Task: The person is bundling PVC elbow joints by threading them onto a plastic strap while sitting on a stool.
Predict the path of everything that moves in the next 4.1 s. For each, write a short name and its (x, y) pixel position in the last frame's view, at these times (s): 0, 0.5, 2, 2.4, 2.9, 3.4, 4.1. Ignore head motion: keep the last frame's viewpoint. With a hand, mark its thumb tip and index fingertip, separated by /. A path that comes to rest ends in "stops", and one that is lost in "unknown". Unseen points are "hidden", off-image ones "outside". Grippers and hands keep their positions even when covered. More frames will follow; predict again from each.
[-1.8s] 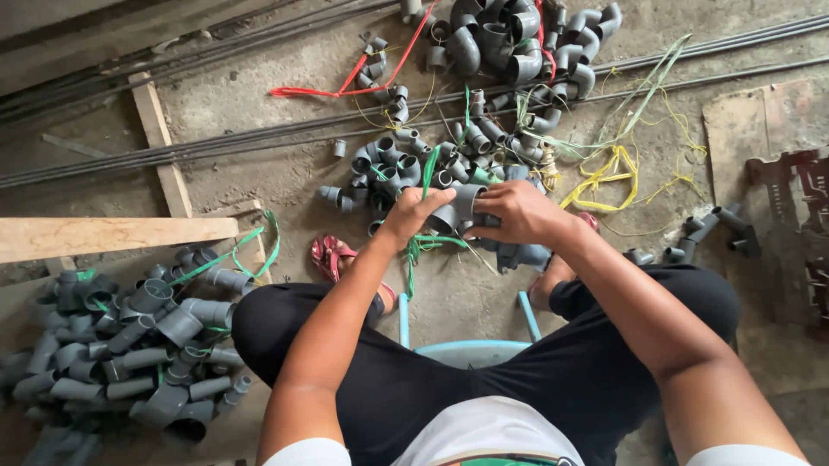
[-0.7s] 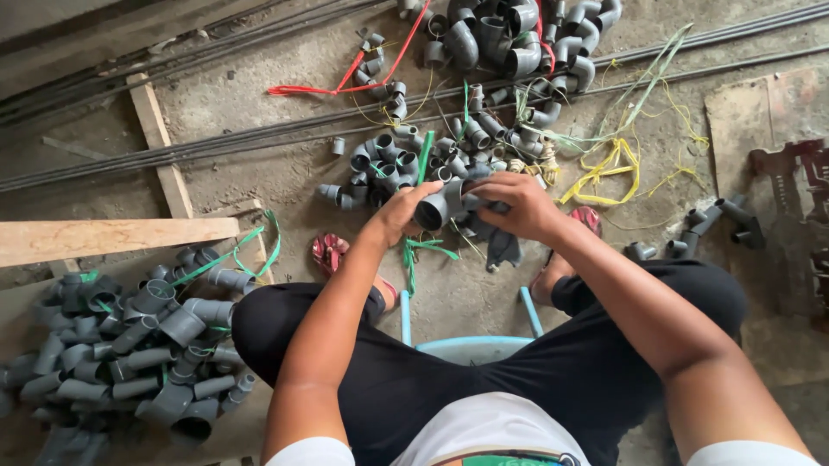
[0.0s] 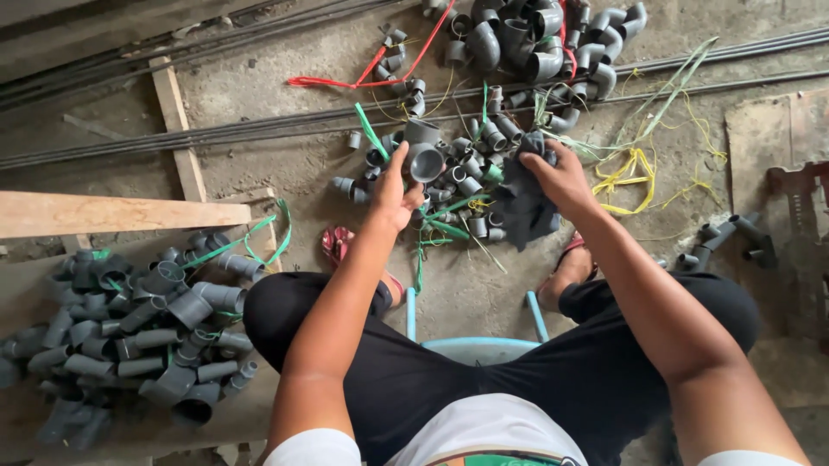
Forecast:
gray PVC elbow joint: (422, 150) (443, 158) (511, 151) (581, 124) (537, 127) (480, 148) (480, 183)
dark blue-gray rag: (525, 197) (473, 219) hidden (512, 153) stops
green plastic strap strung with PVC elbows: (385, 158) (406, 160) (427, 152) (444, 149) (457, 155) (441, 219) (438, 234)
left hand: (406, 131)/(417, 171) (437, 154)/(442, 179) (428, 162)/(440, 153) (433, 166)/(435, 186) (444, 169)/(445, 164) (451, 168)/(449, 142) (481, 205)/(460, 180)
right hand: (517, 155)/(521, 151) (463, 194)/(466, 191) (540, 142)/(512, 138) (583, 126)/(542, 150) (565, 129)/(562, 106) (499, 169)/(529, 132) (501, 168)/(511, 161)

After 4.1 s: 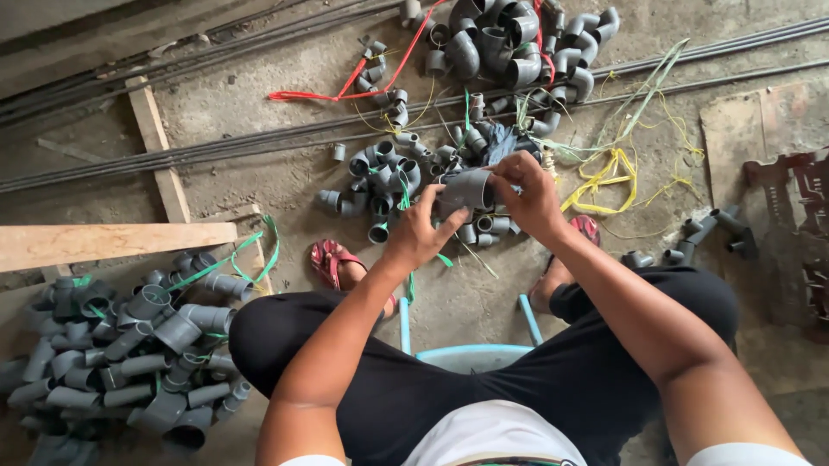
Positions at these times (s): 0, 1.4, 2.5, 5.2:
green plastic strap strung with PVC elbows: (427, 246) (472, 204) (428, 177) (448, 138)
left hand: (468, 215)/(446, 191) (461, 206)/(466, 204) (418, 181)/(421, 172) (359, 160)/(358, 169)
right hand: (486, 178)/(495, 171) (479, 230)/(469, 178) (435, 171)/(416, 144) unknown

